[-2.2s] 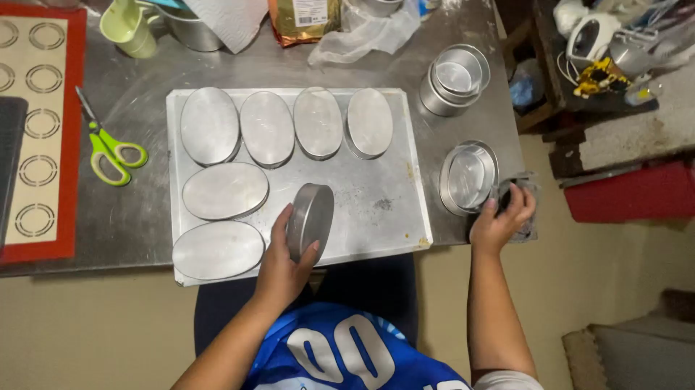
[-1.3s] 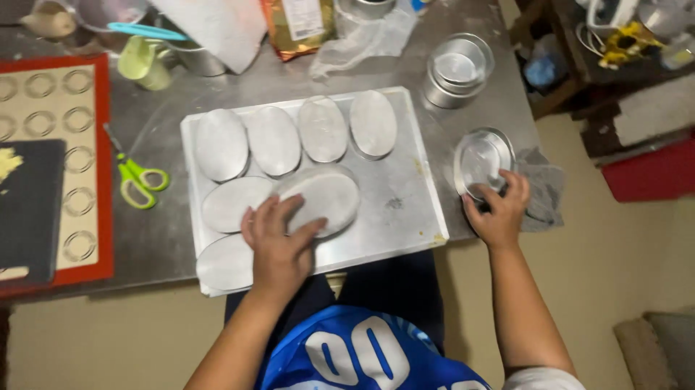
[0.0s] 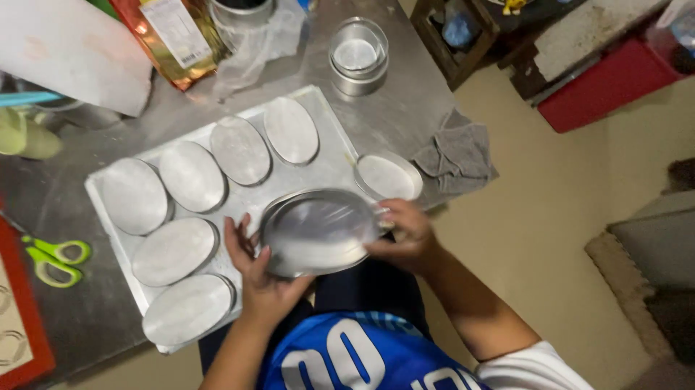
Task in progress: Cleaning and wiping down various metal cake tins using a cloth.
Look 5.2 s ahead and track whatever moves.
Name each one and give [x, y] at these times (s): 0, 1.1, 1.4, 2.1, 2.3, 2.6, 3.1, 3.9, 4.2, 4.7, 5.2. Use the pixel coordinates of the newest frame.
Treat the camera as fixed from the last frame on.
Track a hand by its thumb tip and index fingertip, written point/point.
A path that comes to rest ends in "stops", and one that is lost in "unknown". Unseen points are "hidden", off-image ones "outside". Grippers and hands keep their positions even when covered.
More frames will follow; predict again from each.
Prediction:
large oval metal tin: [315, 235] [307, 243] [305, 244] [202, 296] outside [11, 341] [41, 320] stops
medium oval metal tin: [324, 227] [315, 239] [317, 240] [359, 225] [370, 148] [362, 159] [325, 210] [322, 271] [298, 265] [263, 254] [254, 251]
gray cloth: [454, 155] [432, 229] [390, 283] [367, 282] [354, 247] [363, 243] [357, 265] [356, 240] [286, 307] [300, 285] [288, 302]
left hand: [320, 268]/[273, 243] [310, 276]/[291, 266] [310, 280]/[293, 264] [268, 324]/[198, 282] [120, 285]/outside [83, 327]/[6, 361] [142, 298]/[46, 315] [311, 284]/[327, 263] [293, 296]/[321, 283] [269, 284]/[302, 278] [236, 294]/[275, 268]
right hand: [368, 245]/[378, 225] [466, 204]/[451, 187] [363, 266]/[350, 256] [406, 242]/[394, 234] [398, 197]/[383, 180] [398, 197]/[391, 199] [369, 226]/[366, 223] [397, 211]/[368, 202] [316, 323]/[297, 293] [350, 286]/[346, 269] [400, 217]/[395, 218]

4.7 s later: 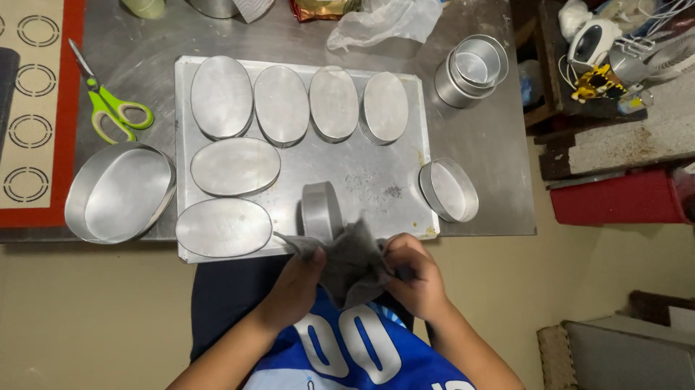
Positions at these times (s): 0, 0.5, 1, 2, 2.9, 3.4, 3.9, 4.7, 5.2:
medium oval metal tin: [323, 220] [311, 213] [332, 228] [357, 249] [358, 273] [355, 267] [366, 271] [376, 287] [368, 287]
gray cloth: [350, 263] [330, 274] [353, 264] [351, 251] [358, 275] [342, 267] [367, 265] [375, 293] [367, 297]
left hand: [324, 250]/[348, 257] [285, 246]/[320, 238] [315, 256]/[339, 267] [363, 340]/[369, 297] [355, 335]/[375, 296] [364, 346]/[372, 298] [371, 364]/[383, 286] [362, 363]/[387, 300] [361, 282]/[367, 297]
right hand: [387, 282]/[393, 265] [469, 240]/[463, 239] [401, 266]/[402, 249] [341, 308]/[359, 262] [365, 274]/[368, 253] [354, 296]/[353, 246] [377, 235]/[406, 194] [398, 265]/[372, 246] [381, 258]/[386, 270]

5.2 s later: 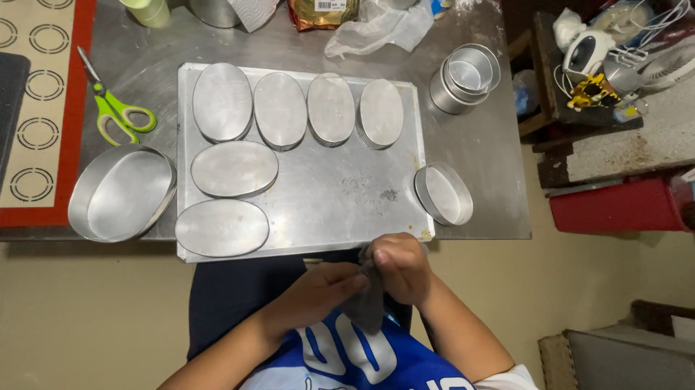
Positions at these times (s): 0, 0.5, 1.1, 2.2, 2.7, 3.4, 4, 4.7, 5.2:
medium oval metal tin: [368, 285] [354, 261] [376, 275] [331, 239] [381, 256] [317, 236] [374, 275] [358, 244] [353, 255]
gray cloth: [367, 295] [354, 259] [366, 258] [343, 242] [350, 240] [336, 234] [373, 276] [326, 213] [390, 275]
left hand: [362, 280]/[368, 295] [335, 248]/[362, 254] [361, 295]/[388, 277] [313, 327]/[353, 263] [371, 371]/[398, 282] [293, 292]/[339, 254] [367, 348]/[391, 286] [324, 285]/[364, 238] [350, 253]/[309, 190]
right hand: [382, 256]/[386, 268] [331, 279]/[360, 225] [395, 260]/[371, 236] [326, 309]/[345, 232] [366, 304]/[391, 235] [334, 306]/[334, 255] [402, 230]/[377, 238] [334, 300]/[377, 216] [414, 242]/[381, 237]

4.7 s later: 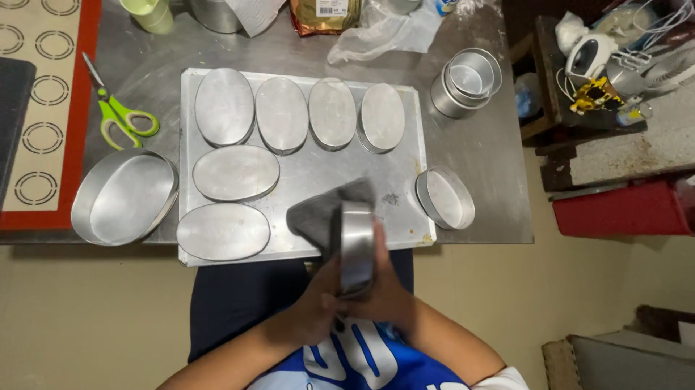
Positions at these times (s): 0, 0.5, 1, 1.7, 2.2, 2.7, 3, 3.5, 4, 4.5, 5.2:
medium oval metal tin: [356, 249] [352, 260] [349, 239] [329, 243] [340, 250] [330, 241] [366, 221] [353, 249] [350, 256] [355, 243] [333, 240]
gray cloth: [324, 219] [389, 279] [437, 239] [350, 269] [361, 262] [342, 265] [370, 272] [372, 266] [346, 296] [373, 279] [328, 300]
left hand: [322, 291]/[362, 243] [348, 259]/[307, 197] [336, 239]/[333, 208] [334, 242]/[330, 218] [353, 243]/[347, 225] [335, 233]/[334, 215] [365, 263]/[348, 196] [364, 292]/[358, 210] [327, 265]/[345, 199] [361, 268]/[352, 191] [329, 219]/[342, 195]
right hand: [333, 305]/[375, 221] [412, 246]/[380, 241] [489, 232]/[461, 216] [357, 296]/[341, 277] [341, 311]/[334, 271] [352, 306]/[329, 289] [373, 281]/[367, 271] [382, 267]/[362, 251] [328, 290]/[323, 256] [354, 258]/[337, 257] [332, 286]/[325, 262]

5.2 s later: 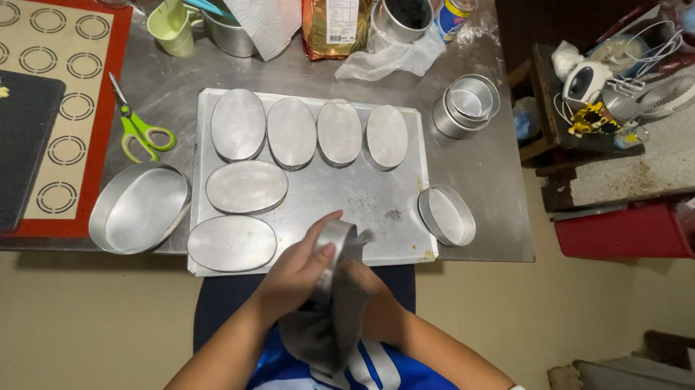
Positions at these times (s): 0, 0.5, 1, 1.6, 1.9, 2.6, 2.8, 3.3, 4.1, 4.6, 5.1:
medium oval metal tin: [335, 260] [323, 258] [345, 259] [331, 258] [382, 277] [336, 240] [357, 264] [344, 244] [352, 272] [368, 265] [375, 274]
gray cloth: [329, 321] [328, 315] [346, 305] [348, 305] [445, 266] [340, 307] [360, 260] [368, 270] [354, 276] [373, 265] [378, 276]
left hand: [332, 239]/[344, 216] [313, 231]/[332, 222] [350, 252]/[347, 211] [321, 235]/[334, 214] [350, 272]/[368, 258] [313, 257]/[347, 263] [352, 297]/[363, 278] [354, 285]/[365, 269] [335, 257]/[344, 251] [364, 269]/[348, 231] [386, 328]/[366, 240]
right hand: [333, 307]/[327, 282] [333, 339]/[321, 281] [340, 306]/[341, 244] [350, 322]/[344, 296] [420, 284]/[400, 278] [339, 319]/[326, 301] [355, 266]/[364, 227] [344, 298]/[338, 281] [382, 261]/[359, 258] [398, 237]/[384, 239] [420, 255]/[361, 245]

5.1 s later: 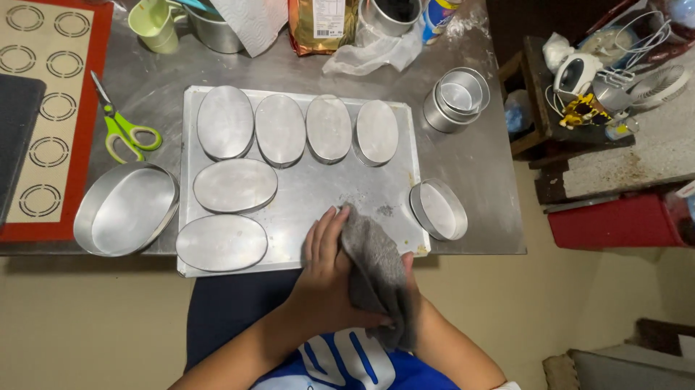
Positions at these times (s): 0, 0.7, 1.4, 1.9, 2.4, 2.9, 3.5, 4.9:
medium oval metal tin: [372, 271] [371, 276] [338, 259] [325, 243] [325, 249] [355, 260] [370, 251] [397, 278]
gray cloth: [376, 273] [372, 282] [363, 237] [348, 254] [345, 245] [376, 279] [417, 220] [380, 236]
left hand: [385, 325]/[363, 237] [368, 305]/[355, 229] [337, 261]/[341, 218] [323, 241]/[312, 195] [325, 245]/[311, 209] [326, 247]/[317, 216] [359, 267]/[379, 254] [380, 317]/[385, 298]
right hand: [417, 251]/[358, 243] [411, 267]/[368, 255] [355, 283]/[344, 272] [327, 326]/[333, 292] [329, 311]/[331, 290] [388, 299]/[383, 266] [431, 242]/[423, 228] [407, 231]/[397, 214]

